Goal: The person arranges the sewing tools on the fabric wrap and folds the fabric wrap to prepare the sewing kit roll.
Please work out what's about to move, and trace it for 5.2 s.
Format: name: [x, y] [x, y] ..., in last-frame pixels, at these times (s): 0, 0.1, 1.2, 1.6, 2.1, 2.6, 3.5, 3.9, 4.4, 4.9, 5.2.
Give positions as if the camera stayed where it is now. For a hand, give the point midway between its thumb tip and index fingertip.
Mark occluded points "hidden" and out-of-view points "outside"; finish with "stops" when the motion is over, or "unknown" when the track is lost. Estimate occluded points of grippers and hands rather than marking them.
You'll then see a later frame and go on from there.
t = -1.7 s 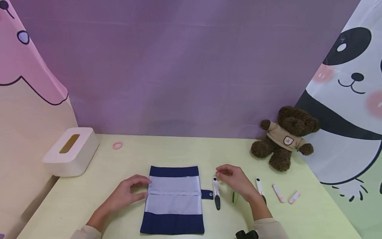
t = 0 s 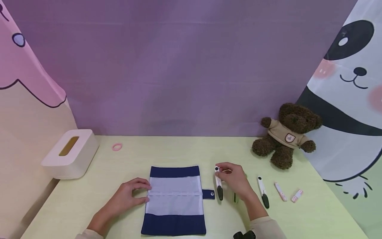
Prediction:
white thread snips with black cap: [218, 183] [217, 182] [166, 174] [161, 176] [159, 178] [157, 185] [156, 192] [156, 195] [155, 198] stops
right hand: [222, 168] [221, 167] [175, 158] [171, 160] [168, 164] [166, 170] [166, 178] [166, 179] stops

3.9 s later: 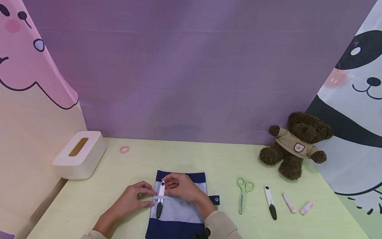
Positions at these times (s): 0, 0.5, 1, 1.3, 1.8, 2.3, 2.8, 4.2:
right hand: [171, 184] [171, 188] [171, 189] [172, 187] [212, 174] [251, 176] [255, 181] [252, 181]

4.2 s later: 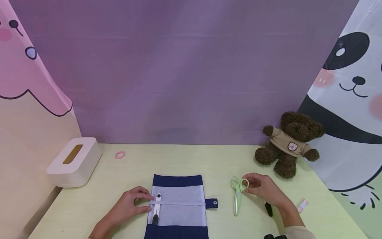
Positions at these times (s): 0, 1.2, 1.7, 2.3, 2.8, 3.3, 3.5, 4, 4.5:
light green scissors: [238, 193] [209, 176] [181, 176] [171, 182] [170, 189] [168, 198] [167, 200] [167, 203] [167, 204]
right hand: [248, 181] [220, 163] [194, 162] [184, 169] [182, 174] [180, 182] [179, 184] [179, 187] [178, 188]

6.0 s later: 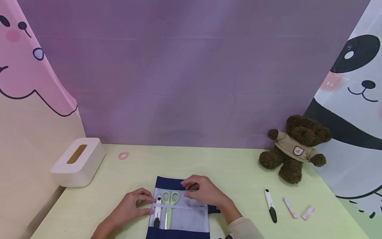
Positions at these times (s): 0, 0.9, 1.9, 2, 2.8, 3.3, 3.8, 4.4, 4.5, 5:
white thread snips with black cap: [270, 205] [270, 205] [270, 204] [270, 204] [264, 197] [244, 183] [208, 180] [185, 186] [184, 187] [183, 191]
right hand: [191, 187] [269, 180] [269, 187] [268, 187] [261, 179] [247, 166] [215, 164] [193, 169] [192, 170] [191, 174]

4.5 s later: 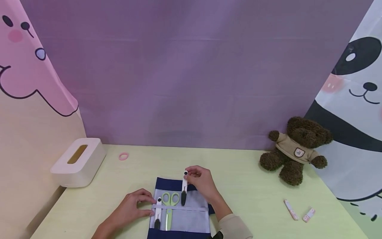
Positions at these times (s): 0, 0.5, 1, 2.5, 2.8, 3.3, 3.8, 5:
white thread snips with black cap: [184, 188] [183, 192] [184, 197] [181, 211] [181, 212] stops
right hand: [192, 171] [192, 175] [192, 181] [190, 192] [190, 194] [189, 195] [189, 196] [298, 192]

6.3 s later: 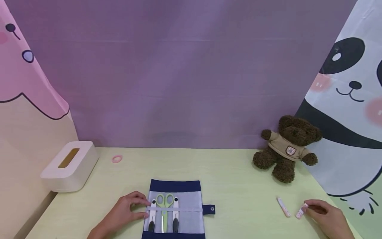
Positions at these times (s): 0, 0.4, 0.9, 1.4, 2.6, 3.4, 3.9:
short pink and white eraser-like stick: [302, 211] [300, 203] [252, 184] [207, 183] [185, 197] stops
left hand: [160, 206] [159, 207] [159, 206] [159, 200] [190, 207] stops
right hand: [304, 201] [303, 192] [257, 175] [214, 174] [192, 186] stops

